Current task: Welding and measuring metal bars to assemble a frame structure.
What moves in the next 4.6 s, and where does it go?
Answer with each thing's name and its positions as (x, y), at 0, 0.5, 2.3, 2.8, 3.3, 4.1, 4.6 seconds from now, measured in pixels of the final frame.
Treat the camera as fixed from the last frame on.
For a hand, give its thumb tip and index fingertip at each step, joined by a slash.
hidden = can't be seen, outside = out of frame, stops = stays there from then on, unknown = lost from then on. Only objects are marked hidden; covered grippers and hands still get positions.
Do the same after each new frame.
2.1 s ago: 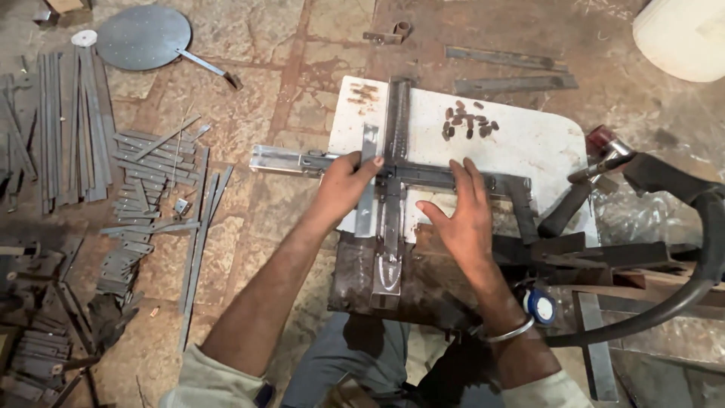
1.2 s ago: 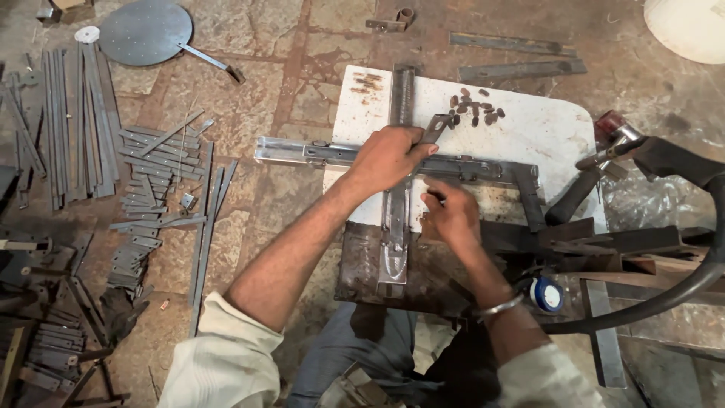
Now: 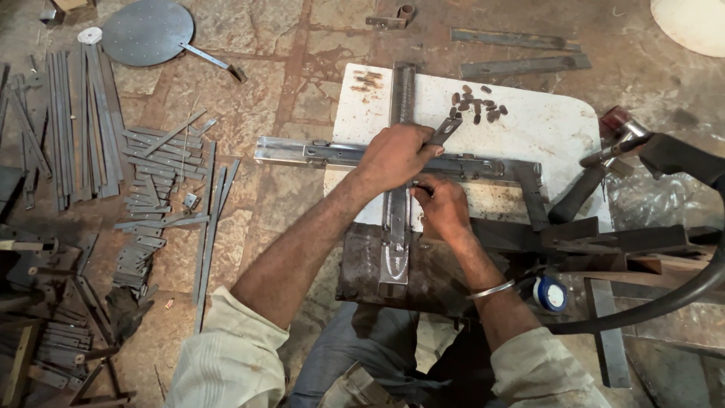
short flat steel bar with end hole: (439, 135) (440, 134) (441, 145) (441, 152) (443, 153) stops
black MIG welding torch: (665, 152) (665, 152) (623, 271) (472, 278) (491, 303) (457, 279) (455, 278)
left hand: (441, 151)/(427, 150) (441, 150)/(427, 149) (439, 161)/(432, 156) (438, 166)/(435, 158) (440, 169)/(436, 161) stops
right hand: (411, 191)/(414, 178) (412, 191)/(415, 178) (598, 319)/(614, 315) (473, 291)/(462, 306) (500, 311)/(485, 341) (456, 287)/(450, 308) (454, 289)/(447, 309)

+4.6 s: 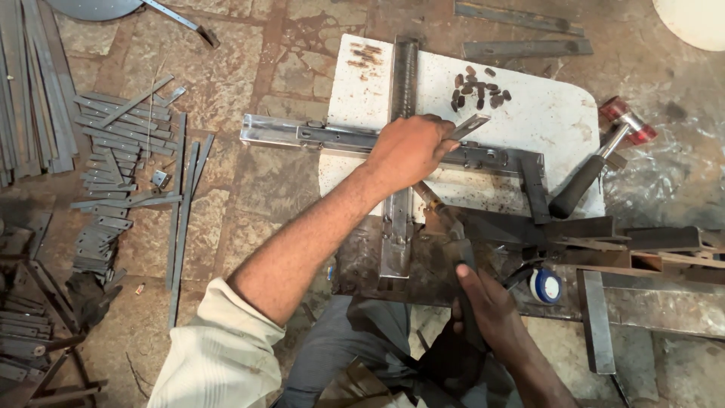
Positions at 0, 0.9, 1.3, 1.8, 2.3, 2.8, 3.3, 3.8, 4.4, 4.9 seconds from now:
short flat steel bar with end hole: (461, 130) (461, 129) (457, 128) (399, 103) (515, 258) stops
black MIG welding torch: (462, 256) (476, 258) (500, 248) (510, 218) (504, 205) (495, 204) stops
left hand: (457, 147)/(451, 139) (456, 146)/(450, 139) (453, 145)/(448, 139) (417, 118)/(407, 121) (510, 274)/(497, 258) (502, 272)/(486, 265) (503, 269)/(484, 263) (510, 271)/(494, 252) (508, 268)/(493, 252) (504, 269)/(485, 264)
right hand: (464, 268)/(453, 287) (482, 271)/(469, 286) (506, 254)/(492, 273) (519, 222)/(516, 265) (509, 209)/(515, 249) (501, 208)/(507, 246) (500, 206)/(502, 243) (499, 209)/(508, 249) (503, 205)/(512, 248) (494, 203)/(506, 247)

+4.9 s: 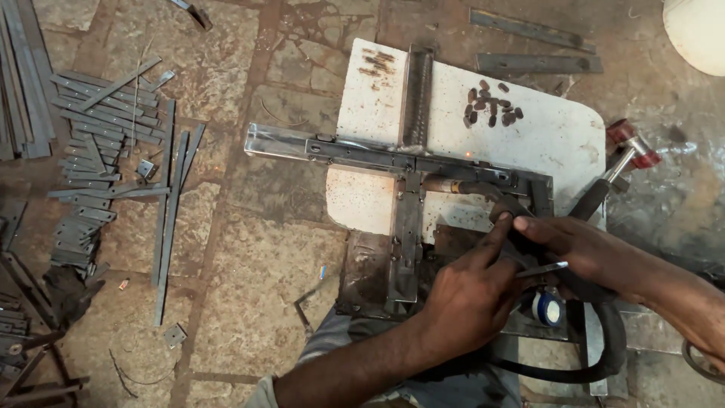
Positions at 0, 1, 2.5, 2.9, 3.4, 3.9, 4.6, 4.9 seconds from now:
short flat steel bar with end hole: (535, 271) (534, 269) (505, 342) (501, 337) stops
black MIG welding torch: (513, 213) (511, 213) (493, 277) stops
left hand: (520, 286)/(500, 279) (520, 286)/(508, 272) (482, 350)/(477, 336) (478, 343)/(471, 332) (476, 344)/(475, 330) (479, 343)/(477, 327) (483, 340)/(477, 330) (480, 343)/(471, 333)
right hand: (512, 214)/(516, 258) (527, 225)/(524, 259) (507, 323)/(496, 286) (499, 322)/(494, 286) (495, 293)/(479, 284) (491, 290)/(477, 285) (498, 293)/(482, 284) (498, 329)/(490, 284)

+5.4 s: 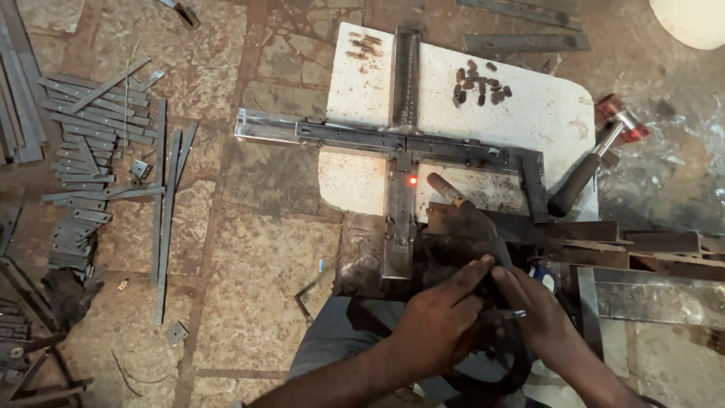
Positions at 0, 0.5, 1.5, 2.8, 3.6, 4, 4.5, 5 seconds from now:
short flat steel bar with end hole: (503, 315) (501, 312) (532, 385) (527, 370) (530, 378) (505, 349) (475, 314) (473, 311)
black MIG welding torch: (498, 258) (496, 255) (553, 329) (534, 323) (548, 324) (519, 279) (473, 254) (472, 251)
left hand: (482, 320)/(475, 305) (490, 327)/(476, 312) (524, 397)/(509, 376) (509, 378)/(502, 361) (508, 387)/(499, 371) (495, 360)/(484, 345) (465, 327)/(453, 313) (467, 325)/(453, 314)
right hand: (498, 295)/(493, 267) (495, 305)/(494, 266) (550, 348)/(521, 340) (531, 335)/(508, 344) (553, 341)/(522, 333) (525, 308)/(503, 297) (482, 271)/(466, 263) (478, 272)/(464, 260)

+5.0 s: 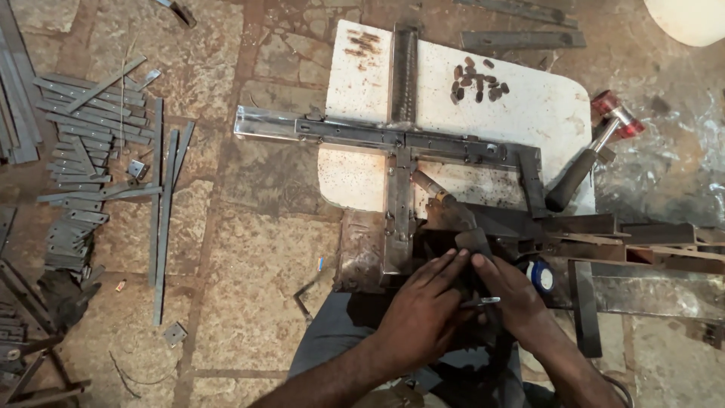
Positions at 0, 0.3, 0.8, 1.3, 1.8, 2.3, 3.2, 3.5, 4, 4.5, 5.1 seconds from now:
short flat steel bar with end hole: (476, 303) (474, 302) (481, 310) hidden hidden hidden (499, 372) (496, 370) (490, 349) (484, 328) (478, 321)
black MIG welding torch: (473, 245) (472, 244) (479, 251) (544, 331) (542, 325) (539, 322) (495, 306) (495, 306) (506, 304) (487, 263) (478, 256)
left hand: (471, 316)/(456, 306) (466, 315)/(454, 305) (470, 325)/(459, 310) (495, 391)/(487, 373) (505, 386)/(504, 368) outside/(504, 375) (474, 374)/(470, 360) (474, 372)/(470, 360) (473, 370)/(476, 353) (461, 338)/(460, 319) (462, 330)/(453, 313)
right hand: (480, 265)/(465, 254) (478, 266)/(463, 254) (486, 286)/(476, 267) (549, 386)/(550, 349) (548, 335)/(524, 340) (540, 341)/(526, 355) (499, 337)/(503, 333) (493, 330)/(495, 322) (513, 322)/(502, 325) (492, 284)/(486, 283) (484, 276)/(477, 277)

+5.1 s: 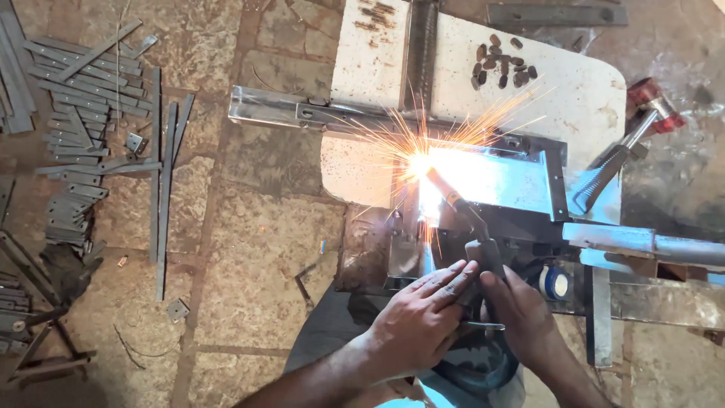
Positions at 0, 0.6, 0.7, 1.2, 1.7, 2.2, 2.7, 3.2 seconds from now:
short flat steel bar with end hole: (478, 325) (479, 324) (482, 327) (504, 356) (473, 317) (438, 319) (387, 295) (397, 295)
black MIG welding torch: (485, 255) (486, 254) (492, 256) (525, 287) (533, 330) (479, 252) (472, 265) (492, 269)
left hand: (460, 333)/(452, 314) (456, 329)/(449, 317) (457, 331)/(453, 319) (480, 359)/(477, 342) (487, 336)/(479, 327) (446, 334)/(431, 330) (400, 300)/(395, 294) (409, 304)/(397, 304)
right hand: (489, 277)/(481, 274) (490, 274)/(479, 263) (495, 279)/(481, 275) (530, 310)/(508, 298) (537, 348)/(511, 322) (482, 270)/(467, 261) (465, 280)/(460, 267) (493, 289)/(478, 284)

